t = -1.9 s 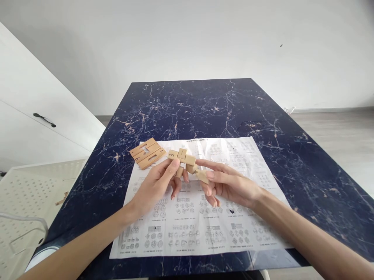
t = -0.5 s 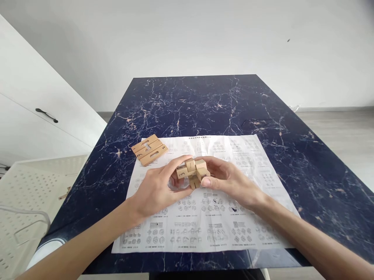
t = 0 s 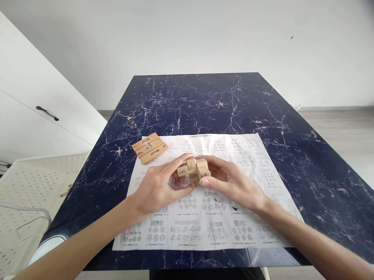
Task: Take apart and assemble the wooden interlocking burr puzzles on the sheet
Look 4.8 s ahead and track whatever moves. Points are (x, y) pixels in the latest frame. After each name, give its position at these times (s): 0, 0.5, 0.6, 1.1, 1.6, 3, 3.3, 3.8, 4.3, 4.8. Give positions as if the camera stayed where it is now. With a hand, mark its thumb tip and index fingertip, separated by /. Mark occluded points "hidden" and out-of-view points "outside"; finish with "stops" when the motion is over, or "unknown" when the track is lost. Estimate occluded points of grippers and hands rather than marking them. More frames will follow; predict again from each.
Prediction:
chunky wooden burr puzzle: (193, 170) (193, 169) (192, 170) (182, 155) (196, 174) (185, 158) (183, 155) (190, 166) (192, 170) (193, 171)
notched wooden block piece: (202, 174) (204, 170) (206, 170) (209, 167) hidden (205, 167) (204, 166) (204, 170) (200, 173) (198, 173)
left hand: (194, 185)/(194, 157) (200, 189)/(198, 166) (200, 189)/(200, 169) (195, 174)/(189, 162) (200, 192)/(195, 162) (199, 175)/(190, 155) (197, 173)/(186, 153) (196, 182)/(192, 155) (195, 182)/(194, 158) (199, 188)/(195, 158)
right hand: (197, 181)/(191, 163) (203, 168)/(199, 178) (205, 165)/(203, 183) (200, 175)/(204, 166) (203, 168)/(198, 174) (205, 160)/(209, 154) (198, 175)/(202, 156) (205, 175)/(196, 159) (199, 180)/(198, 163) (199, 178)/(195, 164)

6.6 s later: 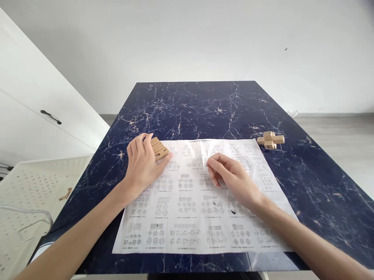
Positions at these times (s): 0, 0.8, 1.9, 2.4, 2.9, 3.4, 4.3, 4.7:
flat wooden slat with oval slot: (160, 154) (178, 174) (189, 183) (205, 158) (208, 156) (204, 146) stops
flat notched wooden slat marked 3: (157, 148) (178, 167) (184, 175) (184, 170) (184, 170) (190, 173) (186, 158) (184, 151)
flat notched wooden slat marked 1: (153, 142) (177, 162) (178, 168) (164, 159) (172, 164) (172, 160) (173, 152) (173, 152)
left hand: (170, 154)/(154, 134) (189, 174)/(179, 159) (191, 166)/(200, 175) (173, 147)/(185, 148) (184, 164)/(181, 156) (192, 178)/(187, 176) (177, 151)/(184, 154) (175, 151)/(180, 152)
right hand: (207, 158)/(212, 172) (203, 160)/(210, 175) (198, 169)/(197, 171) (218, 150)/(212, 153) (221, 149)/(215, 152) (217, 149)/(209, 146) (209, 156)/(216, 163) (209, 159)/(215, 162)

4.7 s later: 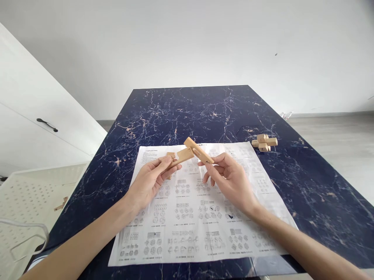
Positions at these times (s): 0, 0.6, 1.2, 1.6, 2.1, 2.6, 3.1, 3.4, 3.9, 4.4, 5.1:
flat wooden slat with oval slot: (199, 151) (197, 154) (196, 155) (198, 153) (198, 156) (198, 157) (195, 159) (187, 171) (192, 169) (191, 166) (191, 165)
flat notched wooden slat marked 3: (180, 158) (183, 160) (183, 161) (187, 164) (184, 166) (185, 167) (184, 168) (188, 168) stops
left hand: (172, 157)/(177, 158) (175, 161)/(180, 162) (175, 160)/(180, 163) (183, 164)/(183, 170) (183, 165)/(179, 173) (184, 167)/(179, 174) (184, 166)/(179, 174) (186, 169)/(183, 176) (190, 174)/(190, 176) (192, 174)/(189, 178) (191, 175)/(186, 179)
right hand: (205, 164)/(211, 168) (207, 172)/(202, 173) (209, 171)/(200, 172) (209, 170)/(204, 170) (206, 171)/(206, 170) (207, 173)/(207, 172) (205, 176)/(204, 177) (196, 187)/(195, 189) (201, 178)/(198, 177) (201, 175)/(198, 174) (203, 175)/(197, 174)

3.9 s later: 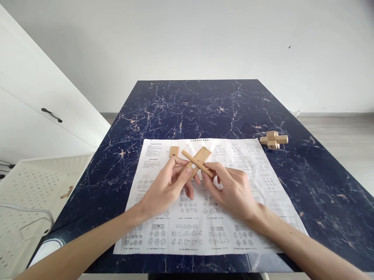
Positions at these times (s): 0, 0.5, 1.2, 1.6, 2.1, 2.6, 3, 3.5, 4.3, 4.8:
flat wooden slat with oval slot: (198, 163) (197, 160) (197, 159) (198, 156) (176, 149) (180, 151) (180, 153) (182, 156) (186, 181) (185, 171)
flat notched wooden slat marked 3: (199, 160) (197, 159) (197, 160) (202, 162) (184, 142) (186, 145) (187, 148) (184, 165) (187, 194) (186, 190)
flat notched wooden slat marked 1: (174, 153) (174, 153) (174, 153) (173, 155) (171, 165) (171, 165) (188, 181) (195, 195) (200, 171) (198, 175)
left hand: (196, 168)/(195, 169) (199, 168)/(194, 172) (197, 169)/(191, 173) (175, 155)/(178, 163) (175, 150)/(182, 154) (178, 148)/(188, 153) (180, 150)/(186, 157) (177, 149)/(179, 161) (189, 167)/(188, 178) (185, 158)/(182, 175)
right hand: (206, 173)/(204, 171) (207, 169)/(203, 169) (209, 170)/(202, 168) (208, 164)/(203, 171) (202, 174)/(194, 178) (199, 175)/(200, 162) (196, 183)/(195, 173) (205, 184)/(204, 181) (208, 167)/(205, 170) (211, 168)/(209, 171)

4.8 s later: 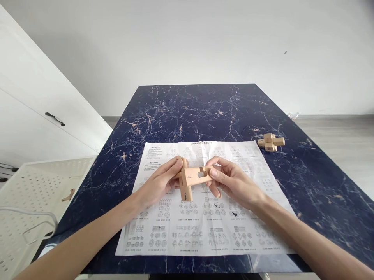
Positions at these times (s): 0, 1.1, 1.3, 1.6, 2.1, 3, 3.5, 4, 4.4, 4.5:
flat wooden slat with oval slot: (185, 173) (192, 180) (192, 181) (190, 183) (205, 168) (288, 160) stops
flat notched wooden slat marked 3: (186, 191) (193, 200) (192, 202) (189, 202) (204, 177) (288, 160) stops
flat notched wooden slat marked 1: (198, 176) (188, 187) (188, 188) (184, 190) (201, 170) (288, 160) stops
left hand: (185, 160)/(182, 177) (191, 170)/(198, 173) (191, 169)/(200, 172) (189, 167)/(189, 179) (179, 154)/(191, 157) (186, 167)/(190, 171) (165, 202)/(167, 204) (155, 211)/(155, 216) stops
right hand: (209, 169)/(208, 172) (195, 182)/(197, 180) (196, 182)/(195, 181) (195, 188)/(191, 186) (217, 169)/(218, 181) (291, 162)/(293, 169) (289, 180)/(285, 184) (264, 203)/(256, 208) (261, 202)/(254, 206) (261, 202)/(254, 206)

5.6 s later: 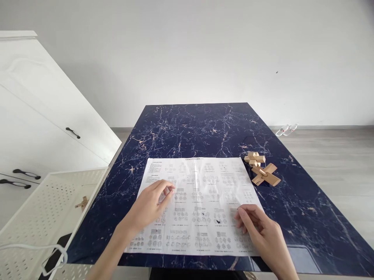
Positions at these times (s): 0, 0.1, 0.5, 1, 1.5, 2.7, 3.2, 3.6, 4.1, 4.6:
chunky wooden burr puzzle: (255, 159) (255, 159) (255, 159) (254, 159) (204, 167) (188, 195) (189, 196) (190, 196) (189, 195) (194, 189)
left hand: (174, 191)/(175, 192) (175, 180)/(175, 181) (170, 175)/(167, 179) (171, 177)/(168, 181) (181, 187)/(178, 172) (192, 212)/(191, 183) (195, 214)/(189, 185) (194, 214)/(190, 185) (192, 212)/(192, 192) (190, 205)/(185, 187)
right hand: (239, 210)/(238, 216) (238, 209)/(237, 216) (266, 174)/(265, 174) (257, 157)/(263, 161) (210, 169)/(208, 168) (188, 198)/(190, 194) (191, 197)/(191, 194) (191, 200)/(191, 196) (190, 201)/(193, 185) (192, 200)/(196, 176)

